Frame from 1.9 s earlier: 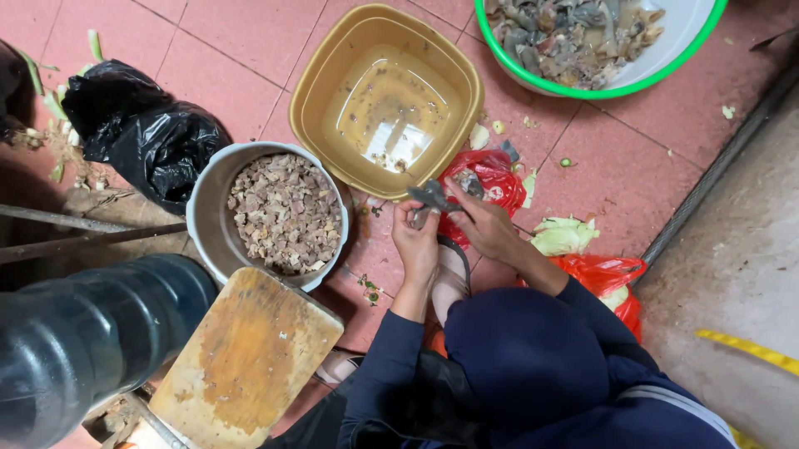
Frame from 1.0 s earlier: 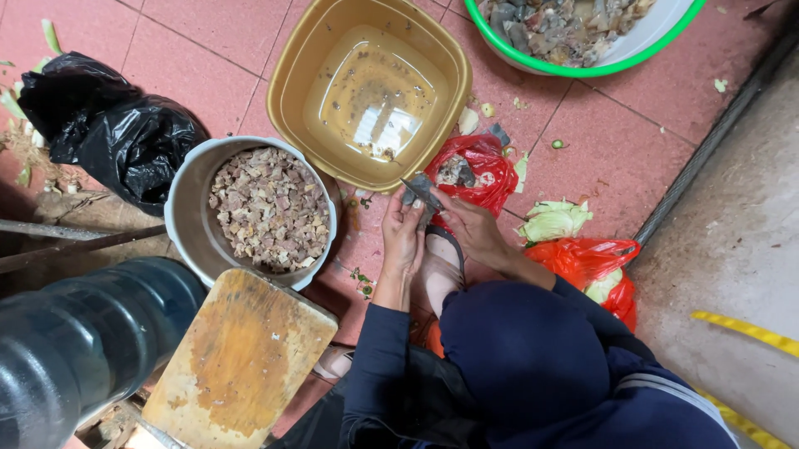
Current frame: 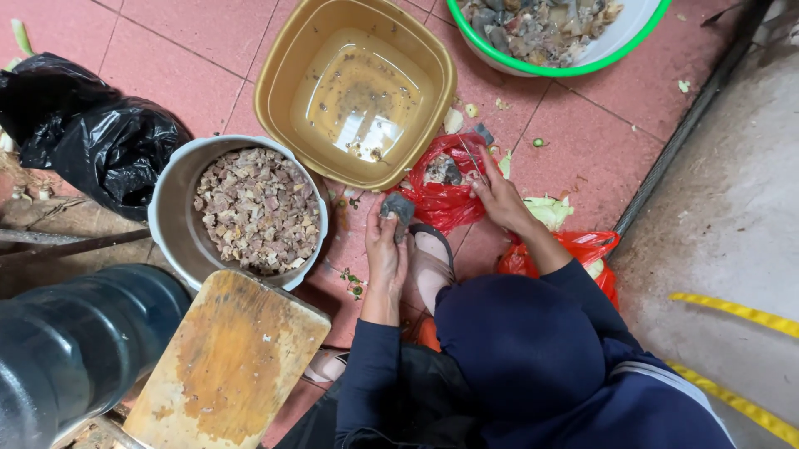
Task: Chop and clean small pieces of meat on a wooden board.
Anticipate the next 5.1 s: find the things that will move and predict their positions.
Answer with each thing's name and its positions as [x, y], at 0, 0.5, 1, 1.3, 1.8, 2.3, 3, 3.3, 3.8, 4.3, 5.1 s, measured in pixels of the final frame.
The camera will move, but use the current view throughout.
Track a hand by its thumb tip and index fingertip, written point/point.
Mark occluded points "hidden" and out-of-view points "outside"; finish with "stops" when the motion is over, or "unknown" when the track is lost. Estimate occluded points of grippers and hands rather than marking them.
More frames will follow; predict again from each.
small kitchen knife: [474, 165] [479, 158] [393, 157] [213, 272] [234, 370] [235, 357] [238, 346] [244, 348] [246, 364] [231, 356] [228, 354]
dark grey piece of meat: [397, 212] [390, 219] [214, 347] [221, 376] [232, 356] [232, 353] [225, 382] [225, 382] [225, 382] [225, 382] [230, 362]
left hand: [395, 214]/[381, 192] [387, 221]/[372, 199] [223, 339]/[199, 356] [229, 386]/[210, 388] [236, 352]/[218, 356] [239, 353]/[217, 356] [254, 329]/[245, 329] [242, 353]/[233, 351] [244, 345]/[238, 345] [240, 349]/[234, 348] [237, 368]/[219, 370]
right hand: [477, 187]/[480, 146] [480, 181]/[480, 172] [434, 182]/[422, 164] [261, 276]/[230, 261] [285, 359]/[240, 363] [282, 349]/[241, 350] [279, 350]/[243, 338] [294, 345]/[258, 343] [289, 349]/[252, 355] [275, 340]/[237, 348] [272, 356]/[229, 349]

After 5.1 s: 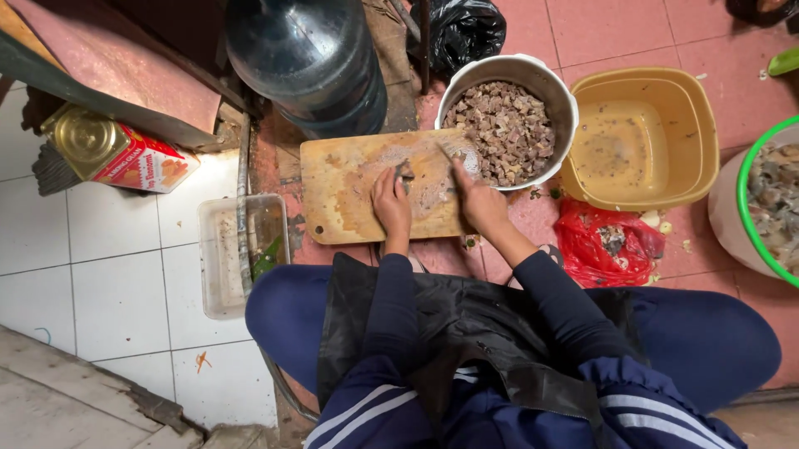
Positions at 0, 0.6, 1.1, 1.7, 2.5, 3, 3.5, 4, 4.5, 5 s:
small kitchen knife: [451, 160] [402, 159] [426, 183] [434, 175] [439, 176] [420, 178] [457, 167] [456, 158] [470, 151] [467, 192]
dark grey piece of meat: [402, 173] [400, 170] [373, 175] [372, 181] [372, 181] [372, 181] [372, 181] [372, 181] [376, 184] [396, 176]
left hand: [400, 181]/[395, 169] [406, 178]/[401, 165] [378, 178]/[365, 165] [414, 177]/[406, 168] [414, 177]/[416, 173] [416, 178]/[416, 174] [416, 176]/[414, 166] [479, 223]/[476, 218] [389, 190]/[375, 169] [401, 183]/[393, 171]
right hand: [469, 189]/[452, 158] [429, 190]/[410, 161] [443, 201]/[430, 180] [459, 208]/[444, 180] [464, 206]/[449, 179] [449, 204]/[430, 179] [470, 191]/[461, 162] [472, 185]/[460, 155] [489, 183]/[477, 157] [497, 221]/[482, 197]

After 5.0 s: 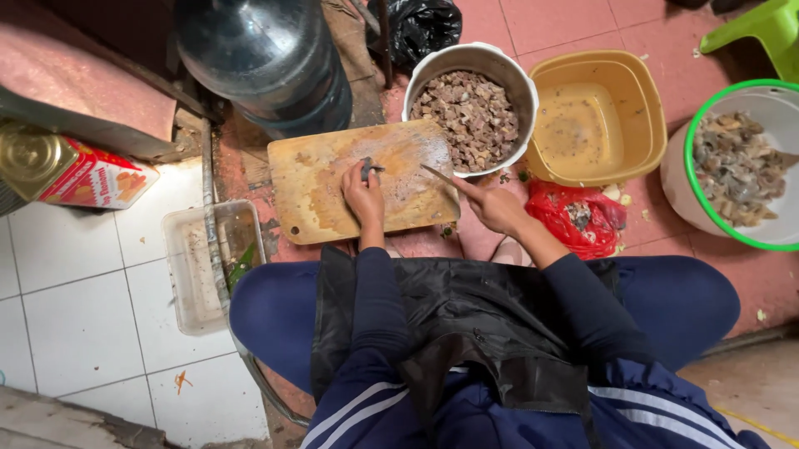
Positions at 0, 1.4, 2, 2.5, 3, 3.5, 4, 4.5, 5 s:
small kitchen knife: [441, 177] [365, 164] [382, 174] [416, 160] [401, 163] [383, 155] [401, 166] [378, 159] [401, 167]
dark grey piece of meat: [368, 168] [360, 168] [352, 173] [344, 175] stops
left hand: [375, 175]/[365, 163] [366, 171]/[358, 164] [359, 170]/[349, 164] [386, 167]/[386, 151] [386, 168]/[381, 158] [388, 166]/[385, 161] [384, 172]/[384, 165] stops
right hand: [472, 203]/[456, 181] [394, 188]/[372, 163] [411, 199]/[394, 174] [435, 182]/[422, 157] [432, 191]/[411, 167] [411, 182]/[391, 156] [429, 195]/[412, 171] [409, 186]/[387, 159] [421, 197]/[407, 170]

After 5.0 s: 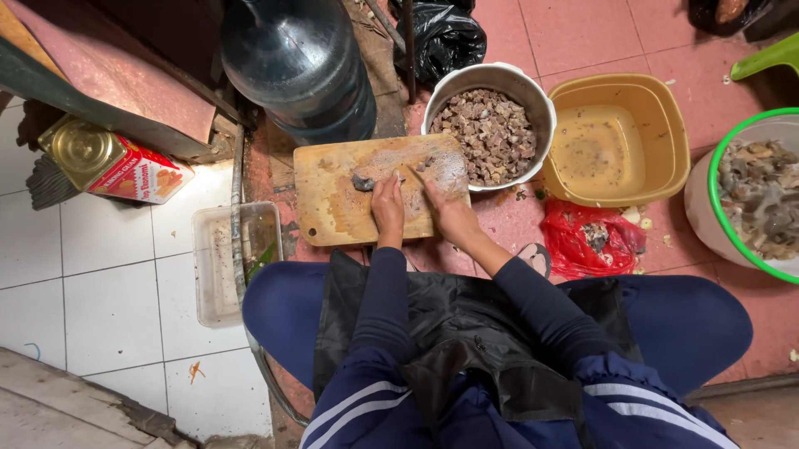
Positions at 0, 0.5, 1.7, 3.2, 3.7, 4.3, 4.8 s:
small kitchen knife: [418, 177] [398, 167] [407, 178] [396, 177] [413, 186] [410, 171] [395, 180]
dark grey piece of meat: [363, 182] [363, 182] [363, 182] [387, 175] [372, 175] [376, 175] [379, 178]
left hand: [399, 184]/[398, 176] [404, 180]/[400, 177] [398, 174]/[398, 171] [392, 178]/[386, 171] [366, 176]/[363, 171] [385, 176]/[377, 165] [385, 179]/[379, 172]
right hand: [436, 207]/[424, 180] [419, 198]/[406, 170] [434, 202]/[415, 178] [426, 201]/[404, 179] [429, 206]/[417, 182] [431, 203]/[419, 175] [426, 211]/[405, 184]

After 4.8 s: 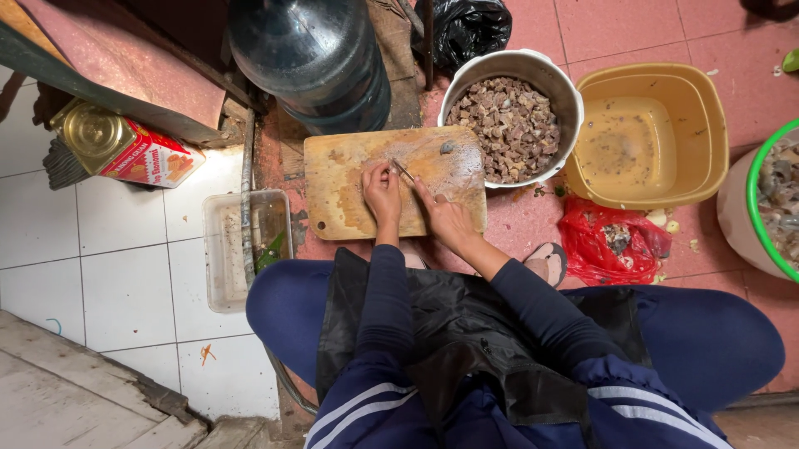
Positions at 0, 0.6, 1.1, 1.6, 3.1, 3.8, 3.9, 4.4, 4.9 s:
small kitchen knife: [406, 175] [402, 173] [395, 166] [404, 178] [411, 161] [427, 174] [424, 175] [415, 181] [413, 176]
left hand: [397, 172]/[390, 164] [397, 171]/[391, 164] [396, 171]/[390, 165] [396, 172]/[392, 166] [412, 169]/[411, 166] [408, 180]/[408, 172] stops
right hand: [437, 208]/[416, 179] [433, 206]/[414, 178] [419, 195]/[402, 168] [429, 207]/[414, 180] [437, 194]/[421, 164] [450, 206]/[436, 180] [451, 207]/[435, 180] [449, 209]/[428, 183] [443, 202]/[421, 177]

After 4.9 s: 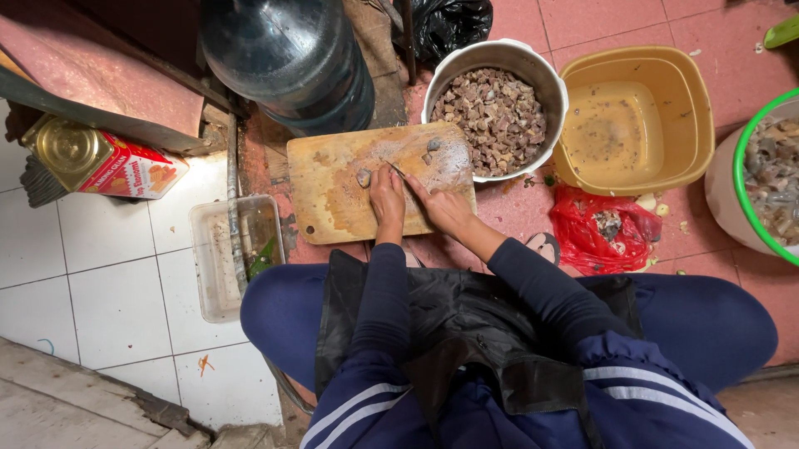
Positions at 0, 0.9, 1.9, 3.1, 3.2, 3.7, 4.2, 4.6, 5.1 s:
small kitchen knife: [401, 175] [384, 193] [376, 197] [401, 180] [400, 177] [393, 175] [411, 170] [405, 177] [398, 175]
dark grey piece of meat: [363, 178] [364, 177] [323, 174] [387, 172] [387, 171] [386, 172] [390, 173] stops
left hand: [394, 174]/[392, 167] [364, 176]/[354, 161] [332, 169]/[314, 164] [391, 170]/[387, 165] [390, 171]/[386, 164] [389, 172]/[385, 166] [384, 182]/[384, 164] [394, 179]/[391, 167] [394, 174]/[393, 171]
right hand: [433, 199]/[410, 175] [418, 219]/[400, 197] [390, 224]/[375, 200] [430, 209]/[410, 183] [429, 206]/[410, 181] [417, 208]/[402, 179] [435, 203]/[421, 173] [434, 209]/[414, 180] [426, 205]/[408, 178]

